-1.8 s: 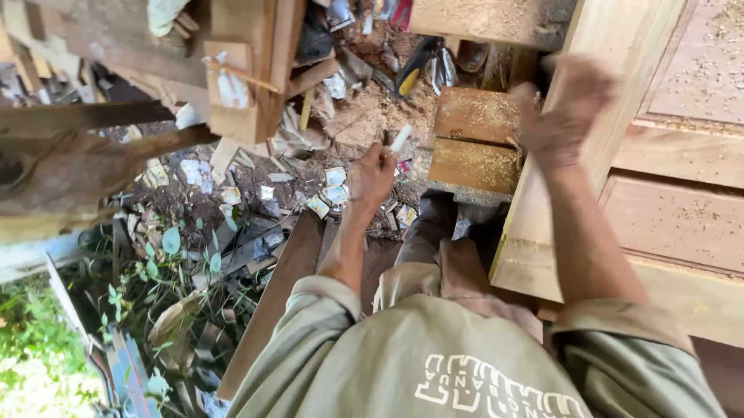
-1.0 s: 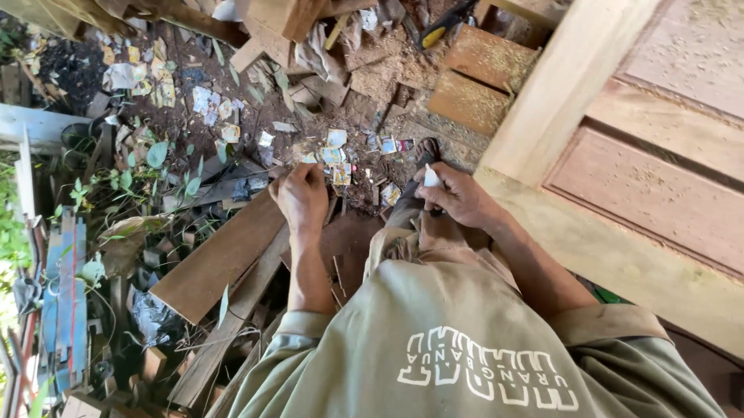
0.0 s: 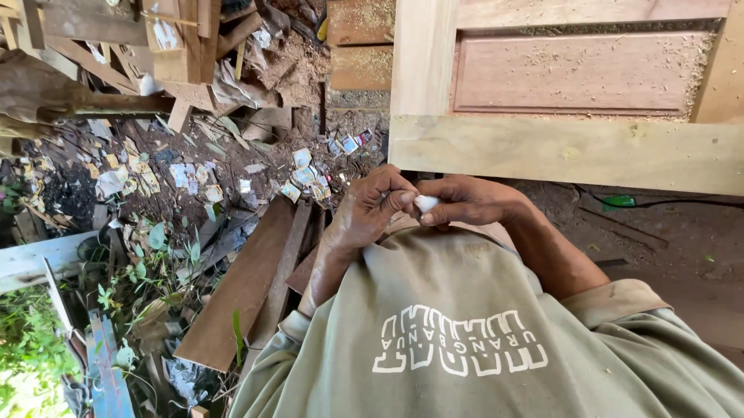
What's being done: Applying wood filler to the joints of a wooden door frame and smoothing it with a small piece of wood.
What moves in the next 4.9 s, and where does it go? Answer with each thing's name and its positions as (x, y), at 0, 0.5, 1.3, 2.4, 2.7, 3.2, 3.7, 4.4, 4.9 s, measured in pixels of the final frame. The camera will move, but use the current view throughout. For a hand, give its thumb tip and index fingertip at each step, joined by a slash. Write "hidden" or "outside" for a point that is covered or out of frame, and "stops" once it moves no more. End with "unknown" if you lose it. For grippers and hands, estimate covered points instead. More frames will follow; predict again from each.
small white glue bottle: (425, 203) (434, 210) (420, 188) (469, 233) (492, 246) (563, 288) (566, 284) (582, 307) (628, 340)
left hand: (415, 191)/(415, 203) (411, 210)/(415, 215) (410, 193)/(409, 187) (490, 232)/(468, 223) (505, 218)/(499, 225) (573, 276)/(559, 272) (601, 277)/(581, 285) (593, 305)/(593, 304) (638, 338)/(643, 338)
right hand: (423, 220)/(415, 220) (431, 229)/(427, 230) (411, 205)/(417, 200) (458, 241)/(458, 225) (480, 250)/(483, 235) (559, 284)/(552, 292) (540, 275)/(545, 253) (559, 298)/(558, 298) (608, 327)/(602, 329)

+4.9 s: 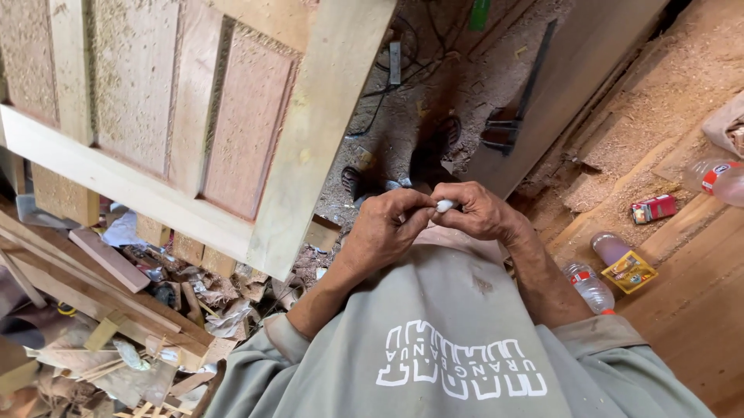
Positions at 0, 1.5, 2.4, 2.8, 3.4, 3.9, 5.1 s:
small white glue bottle: (444, 207) (602, 53) outside hidden outside hidden hidden
left hand: (431, 208)/(436, 201) (625, 51)/(640, 1) outside unknown
right hand: (429, 214)/(434, 215) (569, 66)/(567, 58) outside outside outside outside unknown

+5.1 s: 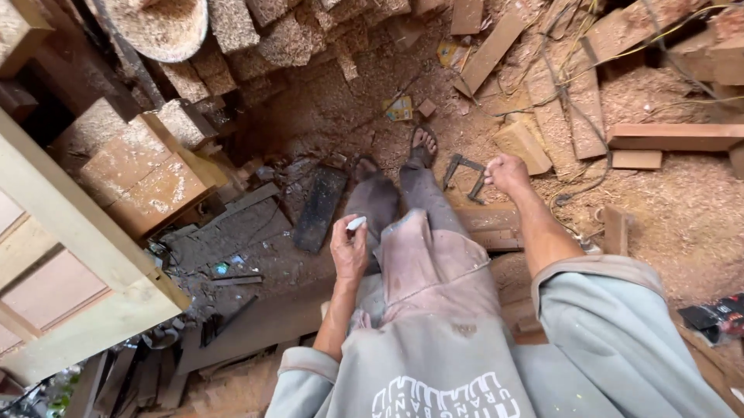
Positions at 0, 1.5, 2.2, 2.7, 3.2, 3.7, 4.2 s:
small white glue bottle: (356, 223) (370, 183) (472, 158) (463, 157) (431, 173) (395, 294) (447, 284)
small flat strip of wood: hidden outside outside outside outside (184, 286) (293, 197)
left hand: (363, 224)/(355, 216) (374, 176)/(365, 180) (469, 152)/(470, 160) (461, 150)/(460, 156) (431, 164)/(422, 169) (393, 286)/(389, 289) (440, 281)/(450, 276)
right hand: (492, 168)/(489, 169) outside outside outside outside (174, 210)/(234, 237) (311, 165)/(316, 154)

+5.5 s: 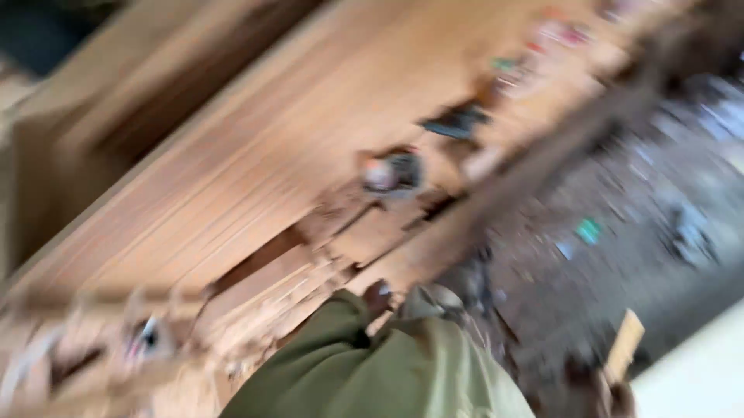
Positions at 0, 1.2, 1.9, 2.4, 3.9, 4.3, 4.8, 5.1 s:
small white glue bottle: (382, 289) (527, 115) outside outside outside outside outside outside
left hand: (400, 289)/(395, 280) (535, 115)/(527, 118) outside outside outside outside outside outside

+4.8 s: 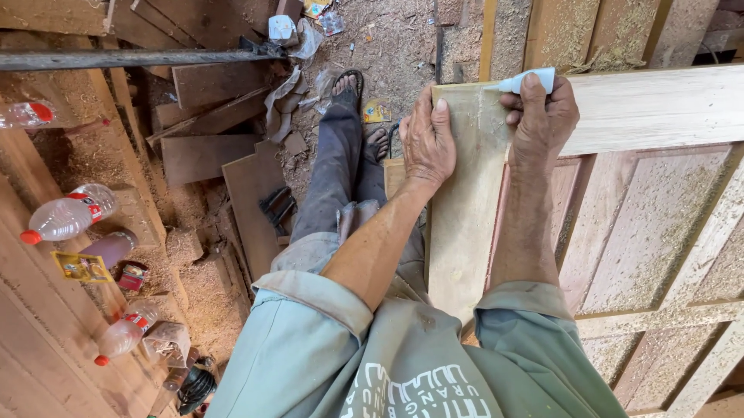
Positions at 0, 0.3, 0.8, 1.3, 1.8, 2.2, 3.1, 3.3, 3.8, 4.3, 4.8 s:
small white glue bottle: (525, 82) (524, 82) (525, 82) (523, 86) (523, 90) (522, 94) (525, 93) (523, 94) (524, 102) stops
right hand: (531, 74)/(530, 82) (529, 73)/(529, 80) (531, 73)/(531, 81) (528, 77)/(530, 84) (529, 81)/(531, 88) (527, 85)/(529, 93) (530, 85)/(532, 91) (529, 86)/(531, 91) (531, 93)/(533, 100) stops

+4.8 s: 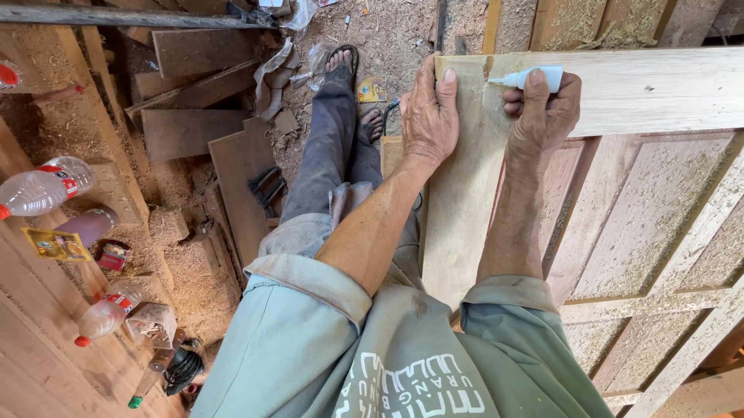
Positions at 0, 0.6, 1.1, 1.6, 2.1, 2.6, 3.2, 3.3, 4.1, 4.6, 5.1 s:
small white glue bottle: (532, 79) (529, 80) (529, 89) (527, 88) (524, 96) (521, 104) (523, 101) (522, 102) (519, 107) (520, 112) (517, 114)
right hand: (540, 71)/(538, 80) (536, 71)/(536, 81) (536, 79)/(535, 89) (535, 79)/(533, 89) (531, 87)/(531, 96) (529, 96)/(532, 103) (533, 94)/(530, 102) (530, 94)/(530, 101) (527, 100)/(526, 107) (526, 106)/(527, 111) (524, 107)/(526, 113)

